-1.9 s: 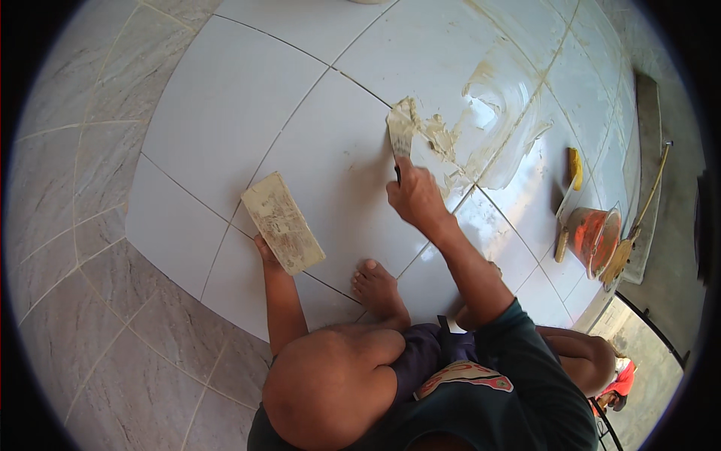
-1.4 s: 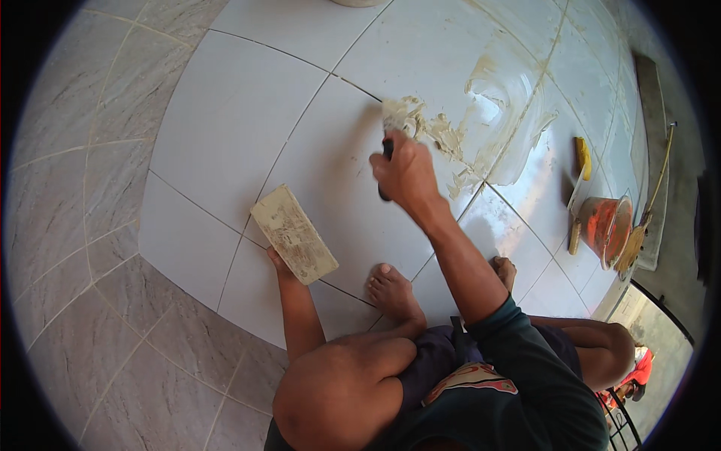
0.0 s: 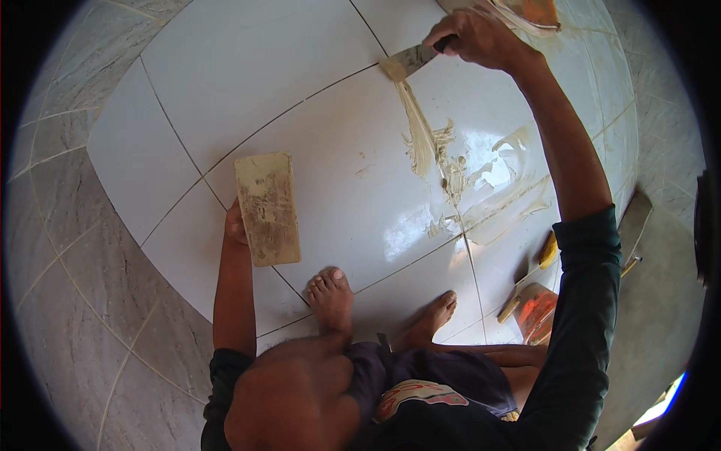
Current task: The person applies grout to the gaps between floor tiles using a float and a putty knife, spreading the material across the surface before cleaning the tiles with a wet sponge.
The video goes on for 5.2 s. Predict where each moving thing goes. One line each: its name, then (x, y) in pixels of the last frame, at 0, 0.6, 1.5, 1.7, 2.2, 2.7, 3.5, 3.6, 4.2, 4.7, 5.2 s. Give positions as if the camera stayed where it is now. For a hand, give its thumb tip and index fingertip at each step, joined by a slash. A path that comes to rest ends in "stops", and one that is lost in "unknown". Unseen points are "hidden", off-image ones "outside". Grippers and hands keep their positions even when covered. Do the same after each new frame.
rectangular grout float: (268, 210) (270, 200) (297, 223) (313, 224) (500, 168) (542, 268) (448, 255) (433, 255) (407, 259) (431, 273) (462, 288)
putty knife with black and red handle: (421, 54) (449, 50) (490, 154) (504, 184) (588, 264) (584, 268) (487, 133) (472, 125) (492, 208) (509, 242) (534, 272)
left hand: (240, 201)/(264, 181) (243, 189)/(267, 169) (269, 210)/(299, 195) (294, 217)/(315, 192) (514, 163)/(493, 132) (546, 264)/(542, 241) (442, 252)/(435, 223) (423, 250)/(417, 222) (398, 251)/(395, 226) (422, 267)/(421, 242) (458, 284)/(460, 262)
right hand: (450, 52)/(434, 46) (469, 49)/(457, 41) (510, 162)/(503, 155) (525, 192)/(520, 186) (594, 277)/(594, 264) (586, 281)/(589, 268) (509, 148)/(508, 138) (496, 129)/(498, 120) (510, 207)/(507, 202) (521, 239)/(519, 238) (541, 276)/(541, 270)

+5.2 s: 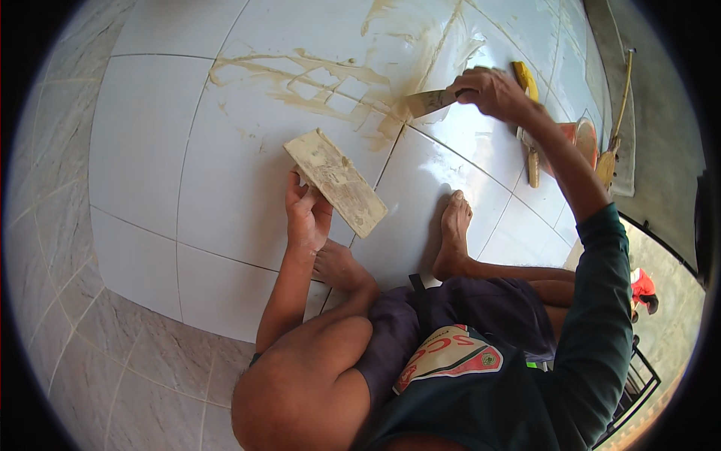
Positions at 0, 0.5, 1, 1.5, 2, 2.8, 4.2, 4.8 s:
rectangular grout float: (335, 182) (406, 153) (460, 189) (371, 153) (371, 159) (367, 148) (379, 148) (374, 150)
putty knife with black and red handle: (444, 98) (480, 140) (444, 150) (437, 151) (415, 188) (448, 167) (461, 180) (410, 171)
left hand: (317, 181)/(308, 158) (388, 153)/(382, 127) (448, 177)/(445, 153) (358, 156)/(356, 127) (356, 159)/(354, 132) (354, 151)/(354, 123) (369, 149)/(364, 123) (361, 149)/(358, 123)
right hand: (458, 96)/(453, 90) (514, 155)/(510, 147) (496, 165)/(494, 160) (470, 157)/(473, 160) (460, 178)/(464, 178) (489, 160)/(490, 163) (502, 172)/(502, 175) (468, 141)/(469, 145)

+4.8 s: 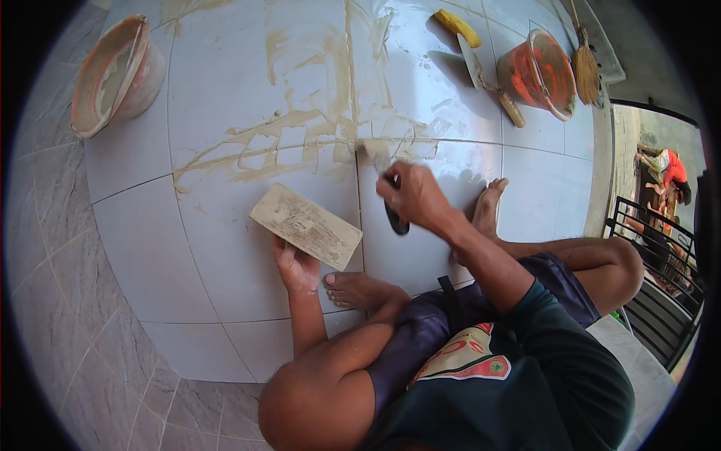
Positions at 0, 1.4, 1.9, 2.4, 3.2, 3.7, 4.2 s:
rectangular grout float: (305, 227) (412, 181) (454, 212) (503, 265) (377, 150) (306, 100) (288, 111)
putty knife with black and red handle: (388, 180) (432, 174) stops
yellow sponge: (457, 27) (457, 27) (468, 19) (544, 36) (570, 88) (466, 135) (502, 137)
left hand: (293, 235)/(282, 210) (406, 190)/(384, 160) (459, 224)/(433, 200) (511, 278)/(495, 255) (367, 153)/(363, 128) (280, 93)/(290, 85) (265, 105)/(276, 97)
right hand: (381, 175)/(389, 173) (512, 174)/(509, 172) (559, 33)/(555, 24) (618, 50)/(611, 49) (606, 84)/(596, 74) (482, 97)/(489, 104) (498, 100)/(497, 97)

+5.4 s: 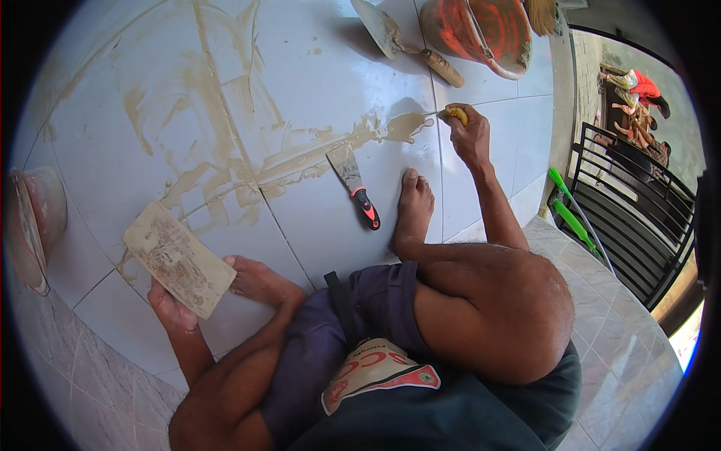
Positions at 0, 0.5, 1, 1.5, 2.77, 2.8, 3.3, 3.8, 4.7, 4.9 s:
rectangular grout float: (179, 260) (188, 254) (193, 254) (208, 257) (575, 107) (572, 108) (564, 108) (559, 107) (569, 111) (576, 114)
yellow sponge: (454, 114) (453, 109) (412, 132) (530, 113) (572, 95) (568, 94) (572, 89) (578, 95) (555, 93) (573, 95)
left hand: (159, 270)/(162, 246) (168, 266)/(171, 239) (173, 268)/(176, 239) (194, 271)/(198, 239) (599, 101)/(565, 65) (597, 103)/(561, 66) (585, 100)/(547, 83) (580, 101)/(544, 84) (581, 105)/(557, 86) (589, 110)/(564, 88)
right hand: (449, 115)/(445, 108) (446, 111)/(446, 102) (427, 140)/(421, 122) (521, 120)/(519, 110) (569, 95)/(568, 95) (567, 96)/(565, 96) (572, 92)/(571, 92) (572, 96)/(571, 95) (562, 100)/(561, 99) (570, 97)/(570, 97)

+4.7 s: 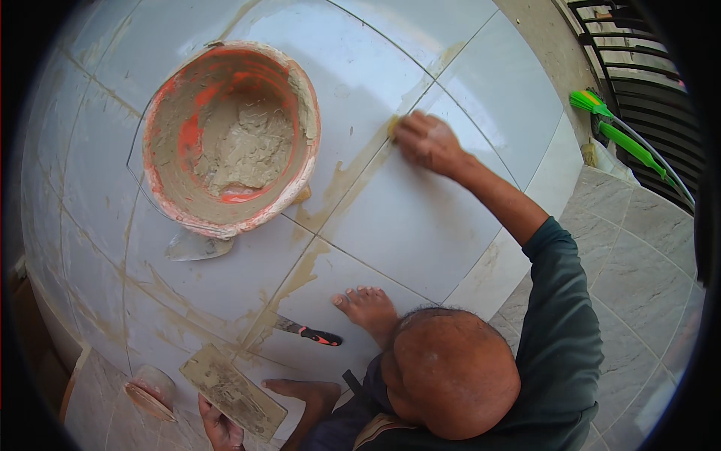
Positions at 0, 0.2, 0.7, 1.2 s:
rectangular grout float: (233, 392) (227, 406) (230, 415) (245, 389)
yellow sponge: (395, 127) (430, 89) (473, 48) (391, 170)
left hand: (221, 401)/(211, 375) (217, 415)/(205, 389) (218, 428)/(209, 401) (230, 404)/(221, 375)
right hand: (410, 135)/(408, 133) (428, 103)/(427, 103) (480, 49)/(478, 43) (402, 175)/(388, 165)

